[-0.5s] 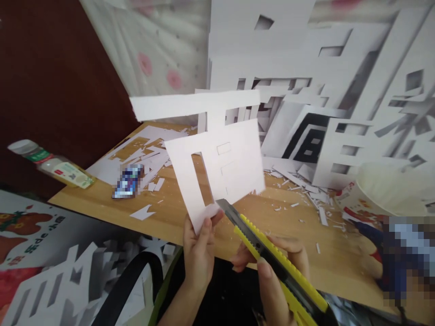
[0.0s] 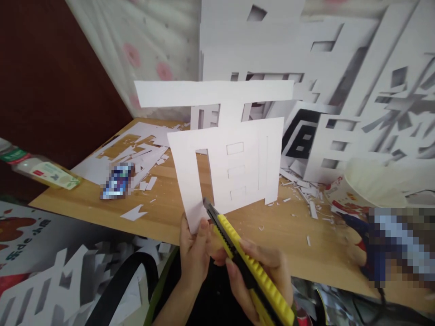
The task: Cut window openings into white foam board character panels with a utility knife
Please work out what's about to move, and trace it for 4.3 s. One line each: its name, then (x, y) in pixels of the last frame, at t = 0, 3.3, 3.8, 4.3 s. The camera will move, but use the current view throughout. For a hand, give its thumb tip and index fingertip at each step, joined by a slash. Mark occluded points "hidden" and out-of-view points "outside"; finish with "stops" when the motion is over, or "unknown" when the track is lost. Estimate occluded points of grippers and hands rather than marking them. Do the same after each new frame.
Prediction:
white foam board character panel with pencil outlines: (228, 154) (227, 184) (224, 183) (211, 179)
yellow and black utility knife: (248, 267) hidden (238, 262) (268, 240)
left hand: (204, 218)/(197, 205) (173, 209)/(174, 211) (178, 188)/(178, 192) (169, 191)/(165, 192)

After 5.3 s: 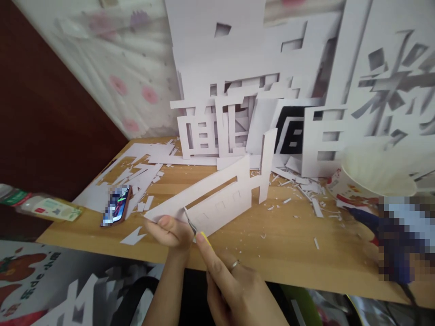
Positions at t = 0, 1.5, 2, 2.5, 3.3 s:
white foam board character panel with pencil outlines: (221, 197) hidden hidden (220, 197) (217, 219)
yellow and black utility knife: (202, 239) hidden (214, 248) (201, 238) (309, 219)

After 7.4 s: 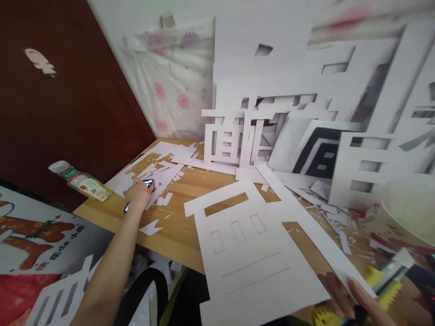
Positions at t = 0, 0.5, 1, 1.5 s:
white foam board character panel with pencil outlines: hidden (261, 222) (218, 235) (156, 253)
left hand: (153, 182)/(135, 180) (218, 204)/(222, 209) unknown

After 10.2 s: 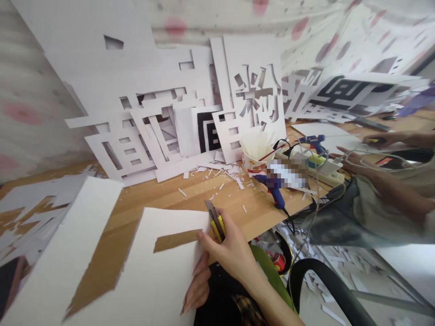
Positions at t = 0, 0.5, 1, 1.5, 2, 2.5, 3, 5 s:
white foam board character panel with pencil outlines: (129, 276) (150, 269) (161, 217) (154, 213) (157, 216) (180, 216) (185, 220) (185, 220)
yellow and black utility knife: (217, 225) (219, 225) (231, 229) (246, 235) (252, 208) (254, 219) (264, 227) hidden
right hand: (199, 233)/(207, 213) (203, 234)/(205, 215) (224, 218)/(233, 198) (253, 208)/(229, 204) (264, 210)/(237, 206) (242, 205)/(235, 215) (236, 200)/(240, 197) unknown

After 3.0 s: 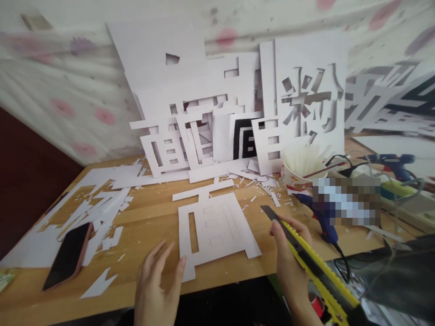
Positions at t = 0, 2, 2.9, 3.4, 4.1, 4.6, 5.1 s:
yellow and black utility knife: (309, 263) hidden hidden hidden (240, 226) (243, 227) (244, 231)
left hand: (185, 258)/(175, 250) (237, 181)/(236, 180) stops

